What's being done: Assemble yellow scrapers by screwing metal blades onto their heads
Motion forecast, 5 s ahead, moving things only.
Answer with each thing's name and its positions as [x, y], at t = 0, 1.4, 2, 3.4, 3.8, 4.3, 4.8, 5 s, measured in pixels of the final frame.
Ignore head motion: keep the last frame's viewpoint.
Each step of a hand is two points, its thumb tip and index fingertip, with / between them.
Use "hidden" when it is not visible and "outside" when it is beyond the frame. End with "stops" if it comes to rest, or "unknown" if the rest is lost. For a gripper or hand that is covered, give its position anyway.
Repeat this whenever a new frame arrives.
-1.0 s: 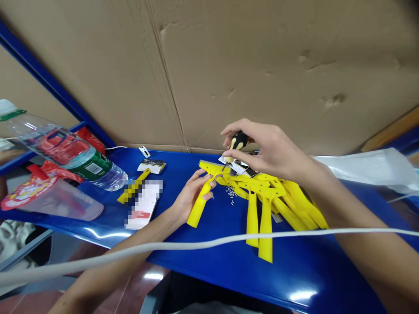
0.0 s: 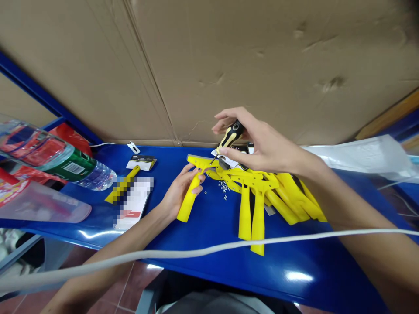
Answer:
yellow scraper with metal blade: [194, 183] [186, 175] [177, 173] [187, 176] [183, 174] [193, 181] [195, 183] [195, 186]
black and yellow screwdriver: [228, 140] [229, 127] [210, 170] [213, 174] [213, 174] [224, 134] [220, 147] [215, 156]
left hand: [200, 170]/[198, 163] [191, 162]/[186, 153] [179, 161]/[173, 153] [189, 161]/[185, 158] [185, 159]/[181, 155] [196, 167]/[194, 160] [200, 170]/[199, 164] [202, 171]/[199, 166]
right hand: [222, 153]/[213, 124] [218, 136]/[225, 111] [207, 176]/[203, 170] [213, 175]/[203, 175] [211, 179]/[207, 180] [203, 140]/[210, 140] [201, 154]/[207, 154] [202, 161]/[207, 164]

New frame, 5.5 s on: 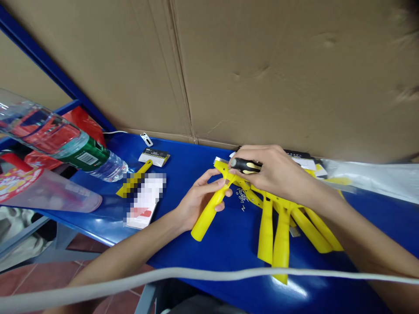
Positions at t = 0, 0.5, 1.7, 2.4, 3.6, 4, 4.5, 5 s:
yellow scraper with metal blade: [218, 197] [219, 201] [222, 202] [219, 198] [196, 192] [197, 191] [204, 181] [214, 188]
black and yellow screwdriver: [245, 166] [239, 169] [248, 171] [264, 178] [266, 193] [258, 205] [257, 210] [257, 210]
left hand: [227, 182]/[226, 172] [231, 188]/[227, 177] [233, 189]/[231, 178] [230, 185]/[227, 176] [215, 191]/[226, 179] [214, 187]/[221, 179] [211, 162]/[221, 140] [203, 188]/[229, 158]
right hand: [232, 169]/[236, 173] [223, 174]/[229, 176] [228, 177]/[238, 173] [236, 179]/[238, 176] [241, 177]/[227, 175] [244, 178]/[222, 178] [240, 175]/[228, 176] [239, 185]/[227, 182]

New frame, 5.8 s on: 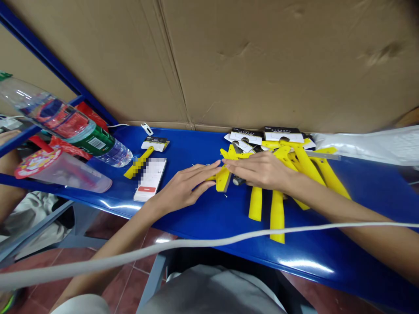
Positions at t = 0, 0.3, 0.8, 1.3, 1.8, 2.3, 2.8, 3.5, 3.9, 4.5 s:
yellow scraper with metal blade: [215, 175] [190, 161] [182, 170] [184, 166] [200, 154] [201, 157] [204, 153] [204, 149] stops
black and yellow screwdriver: [238, 181] [235, 132] [221, 169] [220, 168] [246, 132] [233, 141] [258, 122] [226, 183] [224, 184] [228, 183]
left hand: [212, 185]/[226, 167] [200, 157]/[204, 143] [190, 160]/[187, 152] [192, 156]/[188, 150] [208, 157]/[216, 140] [210, 159]/[219, 147] [203, 158]/[222, 152] [206, 154]/[220, 148] [208, 156]/[220, 150] [207, 155]/[216, 150]
right hand: [239, 171]/[229, 173] [214, 145]/[217, 138] [217, 178]/[220, 178] [216, 174]/[218, 174] [225, 144]/[230, 145] [218, 158]/[224, 154] [239, 132]/[241, 135] [230, 193]/[220, 182] [226, 192]/[225, 191] [228, 191]/[229, 188]

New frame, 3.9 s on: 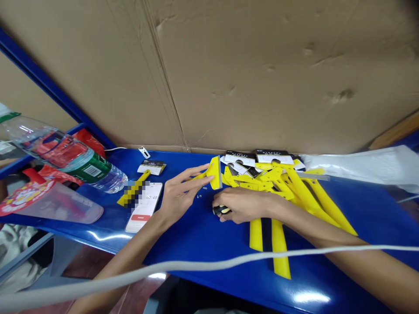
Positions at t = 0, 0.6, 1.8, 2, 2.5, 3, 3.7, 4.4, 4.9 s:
yellow scraper with metal blade: [202, 176] [201, 177] [206, 202] [208, 207] [208, 212] [209, 213] [210, 214] [210, 218] [209, 211]
black and yellow screwdriver: [222, 210] [225, 209] [237, 167] [232, 176] [232, 182] [233, 182] [232, 181] [233, 184] [241, 167]
left hand: [205, 183]/[215, 179] [203, 182]/[212, 177] [217, 187]/[215, 182] [220, 192]/[220, 187] [222, 196]/[224, 192] [223, 199]/[226, 195] [222, 201]/[226, 195] [223, 208]/[226, 202] [220, 199]/[225, 192]
right hand: [224, 219]/[223, 218] [226, 218]/[227, 214] [221, 173]/[223, 172] [223, 181]/[221, 181] [224, 186]/[221, 188] [220, 194]/[224, 193] [220, 195]/[226, 191] [220, 202]/[231, 191] [223, 181]/[235, 173]

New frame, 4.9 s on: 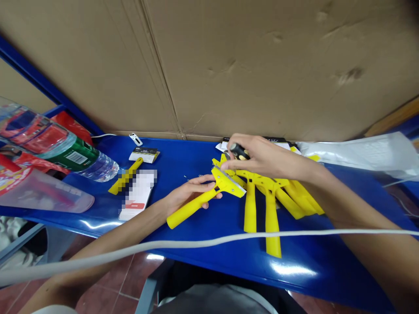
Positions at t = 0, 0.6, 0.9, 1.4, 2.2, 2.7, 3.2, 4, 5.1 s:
black and yellow screwdriver: [239, 153] [269, 113] [240, 135] [234, 145] [231, 145] [233, 146] [235, 144] stops
left hand: [216, 186]/[221, 178] [215, 184]/[218, 176] [215, 184]/[217, 177] [216, 184]/[217, 178] [214, 182]/[216, 174] [215, 185]/[217, 177] [214, 183]/[217, 175] [213, 180]/[213, 173] [211, 180]/[211, 173]
right hand: [219, 167]/[232, 159] [255, 124]/[273, 89] [230, 144]/[235, 121] [220, 159]/[219, 130] [222, 163]/[212, 121] [225, 166]/[215, 125] [221, 165]/[216, 126] [223, 163]/[218, 134] [226, 162]/[221, 135]

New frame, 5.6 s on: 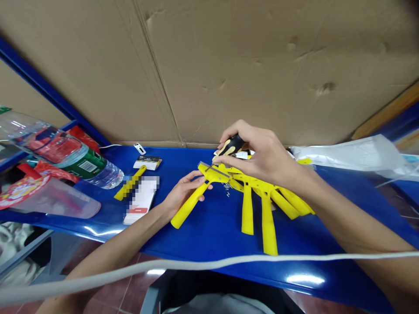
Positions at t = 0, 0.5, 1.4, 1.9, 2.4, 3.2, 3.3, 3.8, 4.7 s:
yellow scraper with metal blade: [198, 193] [197, 192] [197, 189] [176, 159] [192, 156] [172, 141] [168, 141] [162, 141] [158, 137]
black and yellow screwdriver: [230, 147] [227, 150] [225, 148] [254, 138] [244, 148] [235, 153] [232, 155] [235, 155] [231, 172]
black and white cardboard sleeve: [241, 154] [241, 154] [241, 154] [241, 154] [231, 154] [219, 163] [215, 170] [202, 164] [203, 170]
left hand: [206, 179]/[205, 174] [206, 178]/[204, 173] [205, 175]/[203, 170] [175, 147]/[173, 137] [191, 145]/[194, 138] [166, 133]/[165, 130] [160, 132]/[157, 128] [155, 131]/[153, 124] [147, 130]/[145, 121]
right hand: [218, 162]/[222, 147] [218, 163]/[218, 148] [214, 160]/[220, 143] [245, 145]/[245, 141] [237, 160]/[242, 149] [236, 153]/[234, 156] [231, 156]/[228, 159] [224, 164]/[227, 162] [232, 176]/[214, 173]

